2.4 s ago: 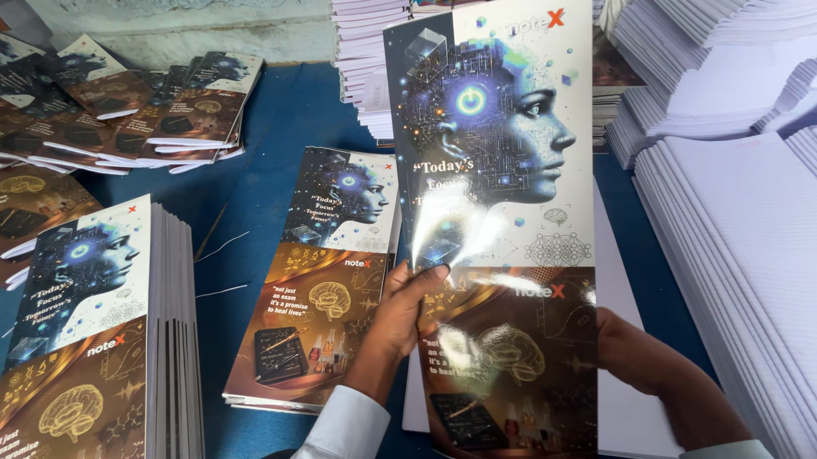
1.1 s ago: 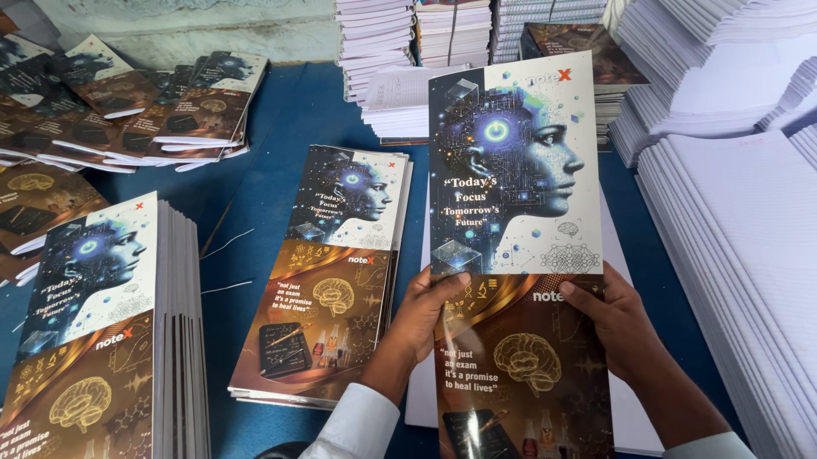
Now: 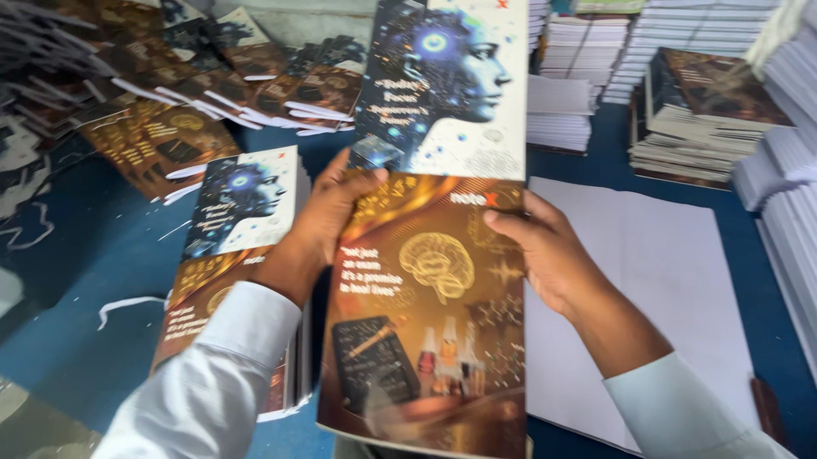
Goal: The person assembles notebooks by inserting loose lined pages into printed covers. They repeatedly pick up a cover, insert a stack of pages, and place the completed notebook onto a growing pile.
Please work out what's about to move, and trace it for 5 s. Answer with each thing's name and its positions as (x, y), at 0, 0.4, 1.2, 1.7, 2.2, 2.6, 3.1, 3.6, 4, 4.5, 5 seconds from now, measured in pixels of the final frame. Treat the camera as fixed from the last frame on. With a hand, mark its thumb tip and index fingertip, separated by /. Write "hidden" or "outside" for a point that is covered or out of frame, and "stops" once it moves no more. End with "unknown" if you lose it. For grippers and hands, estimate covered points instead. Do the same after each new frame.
assembled noteX notebook: (434, 191) (291, 193) (235, 263) (241, 261) (247, 261) stops
white index sheet: (638, 300) (638, 300) (638, 300) (638, 300) (638, 300) (638, 300) (638, 300) (638, 300) (638, 300) (628, 319) (631, 321)
left hand: (383, 174)/(378, 146) (241, 179)/(243, 147) (199, 251)/(201, 237) (211, 250)/(205, 244) (223, 254)/(203, 248) (221, 256)/(198, 226) (351, 213)/(343, 180) (535, 317)/(530, 295) (514, 361)/(501, 341) (541, 354)/(532, 356) (576, 359)/(558, 362)
right hand: (492, 217)/(485, 200) (342, 246)/(353, 217) (276, 312)/(298, 289) (274, 304)/(296, 280) (279, 306)/(301, 279) (306, 279)/(324, 255) (513, 277)/(523, 250) (622, 398)/(628, 371) (613, 425)/(617, 395) (583, 448)/(591, 414) (592, 419)/(584, 410)

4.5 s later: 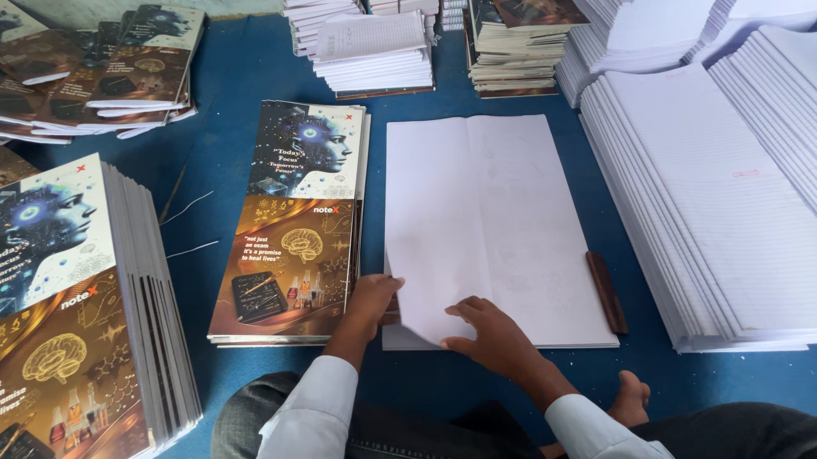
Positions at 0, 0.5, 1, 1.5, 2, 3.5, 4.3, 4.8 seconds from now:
left hand: (403, 278)/(401, 283) (425, 271)/(420, 280) (425, 275)/(416, 279) (425, 274)/(420, 276) (417, 273)/(406, 278) (406, 257)/(403, 254) (409, 254)/(405, 250) (407, 249)/(405, 248)
right hand: (445, 344)/(450, 313) (443, 318)/(440, 313) (451, 313)/(452, 314) (454, 305)/(449, 312) (454, 300)/(459, 308) (641, 215)/(657, 193) (683, 232)/(703, 208) (661, 220)/(681, 213)

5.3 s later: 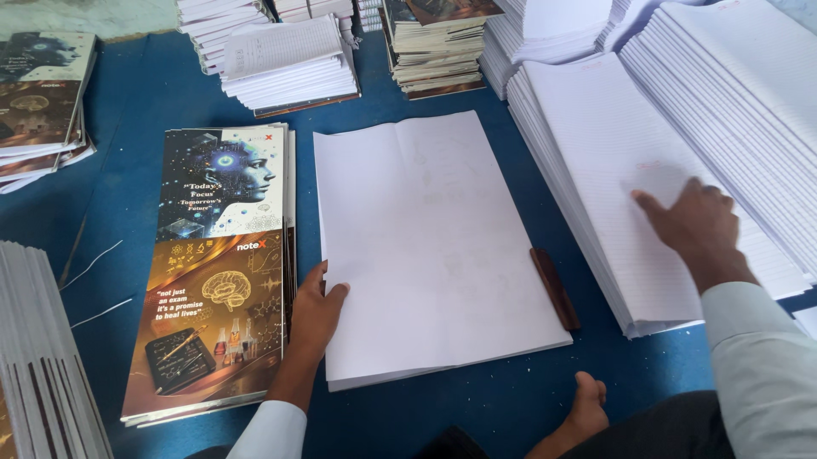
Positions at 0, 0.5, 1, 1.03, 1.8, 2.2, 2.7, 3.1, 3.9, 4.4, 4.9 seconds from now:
white index sheet: (420, 240) (421, 241) (420, 242) (420, 242) (419, 244) (405, 253) (394, 255) (384, 256) (401, 245) (414, 249) (421, 253)
bundle of lined pages: (638, 176) (626, 183) (618, 181) (619, 177) (529, 175) (494, 206) (459, 219) (460, 233) (468, 239) stops
left hand: (345, 285)/(336, 263) (341, 286)/(325, 252) (346, 288)/(333, 244) (346, 288)/(333, 243) (346, 285)/(339, 240) (359, 285)/(354, 241) (368, 279)/(364, 236) (347, 271)/(349, 261) (406, 251)/(412, 249) (416, 262)/(399, 240) (427, 259)/(422, 247)
right hand: (639, 197)/(691, 191) (627, 208)/(687, 207) (655, 181)/(669, 183) (656, 177)/(668, 179) (556, 178)/(559, 159) (526, 197)/(524, 187) (487, 215)/(491, 202) (486, 228)/(491, 217) (489, 240)/(502, 233) (488, 250)/(493, 242) (480, 238)/(483, 231)

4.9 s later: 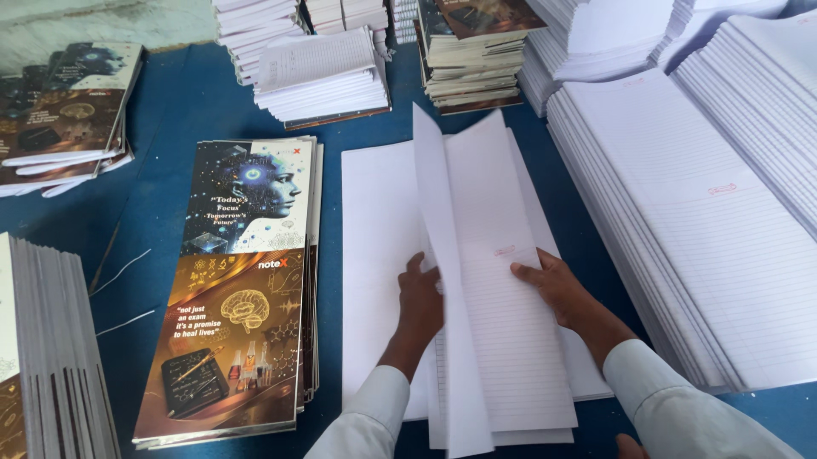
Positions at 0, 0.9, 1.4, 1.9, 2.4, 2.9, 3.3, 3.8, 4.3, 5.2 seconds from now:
white index sheet: (447, 278) (459, 255) (482, 267) (499, 264) (502, 264) (500, 265) (521, 265) (525, 273) (495, 257) (479, 252)
bundle of lined pages: (504, 274) (522, 261) (567, 207) hidden hidden hidden hidden hidden hidden hidden
left hand: (453, 286)/(448, 271) (426, 222)/(444, 215) (435, 210)/(445, 219) (426, 203)/(443, 214) (424, 199)/(442, 214) (459, 228)/(454, 217) (464, 237)/(464, 218) (462, 251)/(462, 227) (447, 232)/(446, 215) (435, 216)/(435, 201)
right hand: (512, 267)/(515, 258) (527, 229)/(519, 227) (538, 228)/(520, 224) (535, 231)/(519, 237) (524, 250)/(515, 233) (528, 233)/(515, 227) (594, 194)/(564, 197) (582, 201)/(551, 195) (583, 190)/(549, 191) (538, 202)/(533, 182)

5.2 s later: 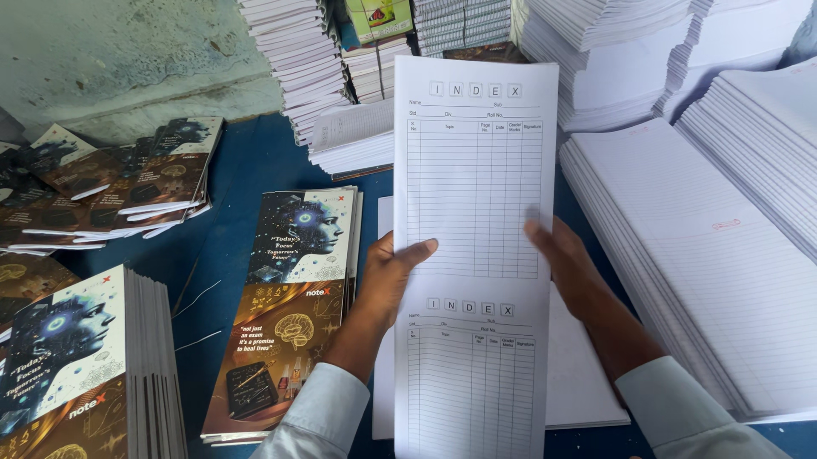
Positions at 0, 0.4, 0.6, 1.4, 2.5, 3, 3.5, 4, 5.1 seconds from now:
white index sheet: (472, 274) (470, 274) (475, 277) (484, 280) (491, 279) (493, 282) (498, 279) (495, 279) (526, 288)
printed noteX cover: (294, 293) (294, 293) (294, 293) (288, 296) (306, 292) (306, 292) (323, 289) (369, 277) (454, 300)
left hand: (434, 245)/(436, 234) (434, 242)/(435, 235) (432, 244)/(433, 234) (369, 295)/(351, 290) (370, 338)/(334, 321) (343, 320)/(341, 322) (354, 297)/(347, 298) (393, 277)/(388, 290) (415, 305)/(399, 312)
right hand: (517, 233)/(520, 217) (508, 246)/(511, 233) (507, 258)/(502, 248) (513, 255)/(508, 240) (517, 255)/(516, 245) (517, 257)/(519, 247) (524, 256)/(524, 245) (523, 259)/(522, 249) (534, 272)/(530, 265)

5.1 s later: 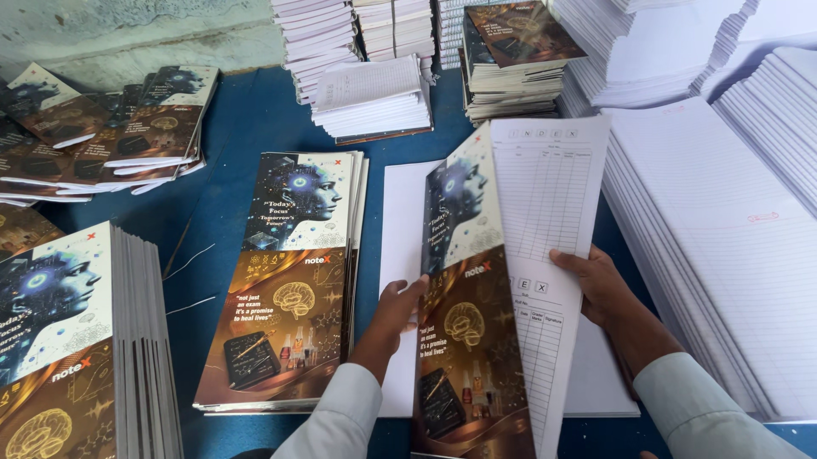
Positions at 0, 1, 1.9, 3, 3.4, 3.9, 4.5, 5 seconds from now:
white index sheet: (543, 270) (560, 269) hidden hidden hidden hidden hidden hidden
printed noteX cover: (466, 278) (479, 272) (504, 275) (503, 270) (495, 271) (470, 254) (471, 277) (466, 304)
left hand: (423, 281)/(404, 287) (421, 266)/(425, 262) (426, 248)/(446, 258) (426, 246)/(444, 253) (436, 258)/(443, 260) (407, 249)/(415, 247) (417, 262)/(424, 263) (416, 295)/(422, 298)
right hand: (554, 254)/(548, 246) (549, 251)/(539, 243) (550, 252)/(537, 249) (543, 258)/(531, 249) (533, 256)/(522, 246) (523, 286)/(509, 295) (510, 275)/(528, 255) (506, 308)/(508, 292)

